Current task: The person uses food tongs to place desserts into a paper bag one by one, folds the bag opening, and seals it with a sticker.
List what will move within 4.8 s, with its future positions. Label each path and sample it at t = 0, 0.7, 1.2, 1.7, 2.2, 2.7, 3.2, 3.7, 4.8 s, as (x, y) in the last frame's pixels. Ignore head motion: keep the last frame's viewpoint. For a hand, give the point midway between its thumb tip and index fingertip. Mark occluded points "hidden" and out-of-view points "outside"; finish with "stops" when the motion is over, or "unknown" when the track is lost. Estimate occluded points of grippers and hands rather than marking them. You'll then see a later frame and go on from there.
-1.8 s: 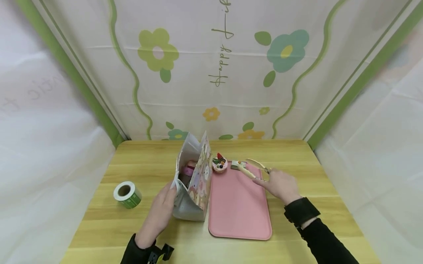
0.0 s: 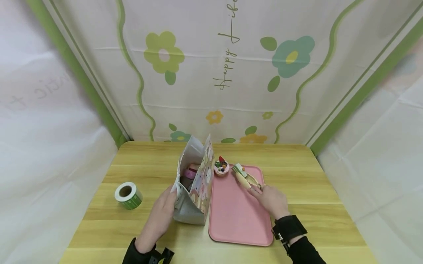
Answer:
cream-tipped food tongs: (256, 188) (258, 191) (259, 194) (258, 191) (258, 188) (254, 185) (237, 178) (226, 180) (233, 174)
green layered cake slice: (239, 170) (243, 167) (243, 167) (241, 162) (240, 158) (234, 150) (206, 147) (192, 157) (197, 162)
right hand: (257, 197) (258, 200) (258, 202) (258, 200) (258, 198) (256, 195) (238, 192) (228, 193) (236, 188)

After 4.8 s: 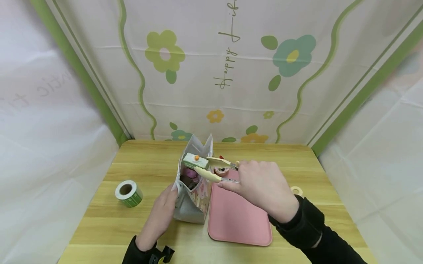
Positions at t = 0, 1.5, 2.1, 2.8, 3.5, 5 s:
cream-tipped food tongs: (231, 173) (254, 178) (242, 177) (238, 177) (245, 180) (247, 170)
round pink fruit-topped cake: (221, 168) (221, 168) (221, 168) (222, 166) (230, 164) (229, 143)
right hand: (234, 187) (253, 189) (240, 183) (237, 184) (243, 183) (247, 179)

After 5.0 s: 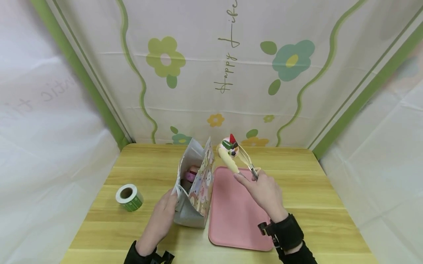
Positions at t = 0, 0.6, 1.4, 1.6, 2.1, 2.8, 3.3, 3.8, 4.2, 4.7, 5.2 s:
cream-tipped food tongs: (247, 174) (241, 171) (222, 172) (227, 172) (229, 167) (224, 163) (230, 163) (251, 180) (249, 199) (248, 203) (248, 205)
round pink fruit-topped cake: (229, 147) (220, 140) (195, 150) (199, 152) (202, 157) (197, 162) (195, 165) stops
right hand: (247, 182) (239, 179) (221, 179) (226, 180) (230, 183) (225, 178) (232, 172) (250, 183) (254, 196) (249, 204) (250, 206)

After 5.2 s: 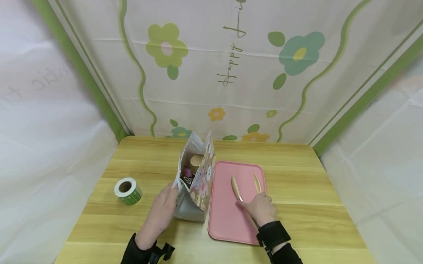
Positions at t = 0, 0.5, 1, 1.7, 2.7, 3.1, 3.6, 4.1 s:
patterned paper bag: (195, 182) (195, 182) (199, 181) (199, 181) (196, 183) (197, 187) stops
cream-tipped food tongs: (250, 202) (264, 199) stops
pink tray: (239, 202) (252, 198) (256, 199) stops
left hand: (177, 183) (177, 183) (190, 186) (179, 190) (167, 165) (176, 173) (182, 177) (198, 177)
right hand: (251, 203) (263, 201) (238, 179) (204, 176) (217, 174) (214, 172) (212, 174) (202, 179)

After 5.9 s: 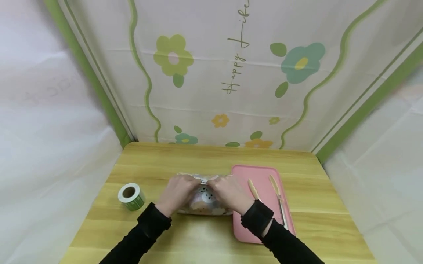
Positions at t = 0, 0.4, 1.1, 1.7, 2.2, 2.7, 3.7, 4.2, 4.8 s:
patterned paper bag: (205, 196) (205, 196) (202, 197) (196, 187) (190, 183) stops
roll of green stickers: (132, 197) (132, 197) (132, 197) (132, 197) (132, 197) (132, 197) (134, 191) (132, 176) (170, 179)
left hand: (194, 187) (191, 186) (195, 188) (178, 181) (174, 174) (134, 176) (135, 199) (135, 186) (172, 193)
right hand: (212, 189) (232, 191) (213, 191) (248, 191) (248, 184) (251, 183) (246, 190) (242, 187) (242, 185)

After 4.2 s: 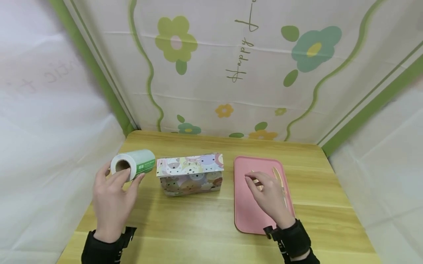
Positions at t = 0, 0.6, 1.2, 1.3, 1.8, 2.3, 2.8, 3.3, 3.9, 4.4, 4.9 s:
roll of green stickers: (133, 164) (172, 169) (199, 174) (202, 176) (205, 180) (204, 181) (202, 186) (179, 201) (149, 199) (137, 195) (141, 195)
green sticker: hidden hidden hidden hidden hidden hidden (226, 185) (238, 182) (239, 187) (234, 192) (229, 190)
left hand: (136, 175) (174, 182) (201, 188) (204, 188) (210, 193) (211, 192) (207, 198) (184, 211) (153, 204) (141, 201) (144, 186)
right hand: (246, 179) (246, 177) (231, 182) (227, 184) (214, 188) (216, 189) (234, 184) (245, 177) (243, 181) (241, 183) (236, 180)

